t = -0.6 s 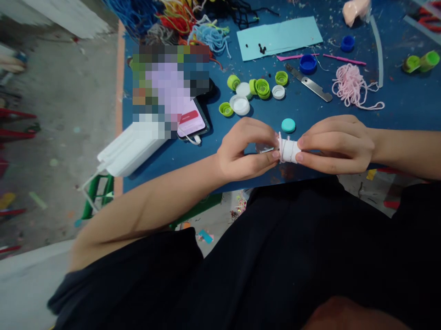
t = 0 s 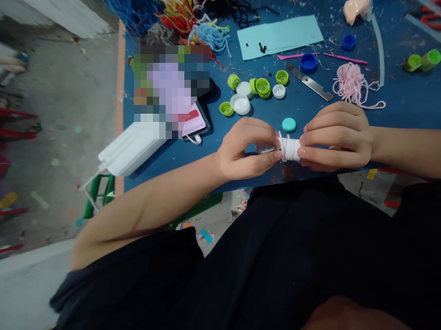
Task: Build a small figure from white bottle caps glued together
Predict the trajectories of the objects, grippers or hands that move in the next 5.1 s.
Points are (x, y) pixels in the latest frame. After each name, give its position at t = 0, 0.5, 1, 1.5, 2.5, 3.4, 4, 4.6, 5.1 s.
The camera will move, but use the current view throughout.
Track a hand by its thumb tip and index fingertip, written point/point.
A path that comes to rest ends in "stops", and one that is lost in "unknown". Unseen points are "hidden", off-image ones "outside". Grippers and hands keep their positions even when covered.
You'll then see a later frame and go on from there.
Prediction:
white bottle-cap figure with pink yarn: (284, 148) (286, 144) (286, 138) (289, 139) (288, 149) (280, 133) (281, 133) (282, 135) (282, 137)
left hand: (280, 155)/(278, 153) (282, 154)/(282, 154) (280, 148)/(288, 148) (277, 148)/(292, 146) (284, 155)/(289, 151) (285, 154)/(276, 126) (290, 151)/(277, 129) (290, 157)/(277, 132) (295, 152)/(278, 135)
right hand: (304, 164)/(290, 153) (309, 171)/(289, 146) (301, 135)/(293, 131) (299, 140)/(295, 137) (300, 143)/(296, 140) (303, 146)/(291, 128) (293, 148)/(286, 128) (296, 151)/(287, 130) (300, 153)/(286, 137)

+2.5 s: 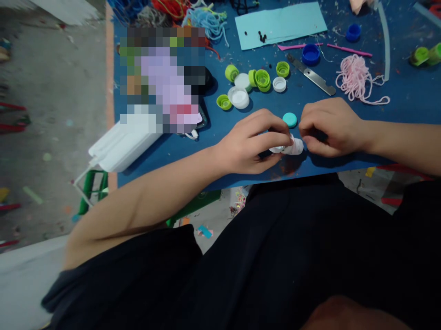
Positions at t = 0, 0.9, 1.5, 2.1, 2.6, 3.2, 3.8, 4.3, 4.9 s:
white bottle-cap figure with pink yarn: (289, 146) (281, 129) (282, 129) (283, 131) (283, 132) (283, 130) (282, 122) (277, 117) (278, 121)
left hand: (285, 152)/(290, 147) (286, 150)/(277, 121) (292, 148)/(277, 124) (291, 154)/(278, 128) (296, 149)/(278, 131) (296, 136)/(278, 133) (290, 129)/(280, 118) (289, 125)/(276, 119) (285, 117)/(279, 122)
right hand: (301, 139)/(297, 136) (305, 142)/(292, 124) (294, 144)/(288, 123) (297, 148)/(288, 125) (301, 150)/(288, 132) (302, 146)/(293, 138) (296, 136)/(292, 111) (311, 113)/(312, 114) (293, 138)/(283, 108)

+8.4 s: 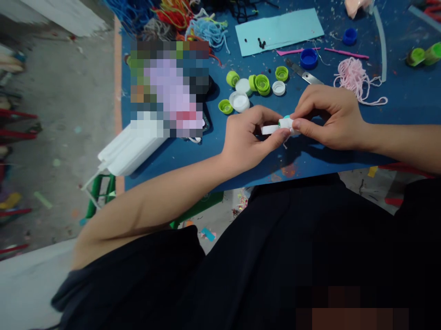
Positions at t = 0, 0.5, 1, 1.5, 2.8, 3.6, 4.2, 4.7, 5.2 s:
white bottle-cap figure with pink yarn: (283, 127) (284, 129) (285, 130) (282, 125) (281, 123) (277, 116) (283, 119) (284, 121) (286, 124)
left hand: (291, 131)/(280, 128) (291, 132)/(278, 130) (291, 134)/(278, 128) (288, 130)/(278, 125) (289, 128)/(279, 121) (283, 118)/(271, 112) (288, 130)/(276, 114) (288, 135)/(275, 117) (291, 140)/(273, 121)
right hand: (284, 134)/(293, 126) (293, 132)/(287, 127) (296, 122)/(289, 123) (296, 132)/(292, 126) (296, 127)/(291, 122) (293, 123)/(293, 113) (294, 122)/(283, 106) (289, 136)/(297, 104) (287, 138)/(299, 105)

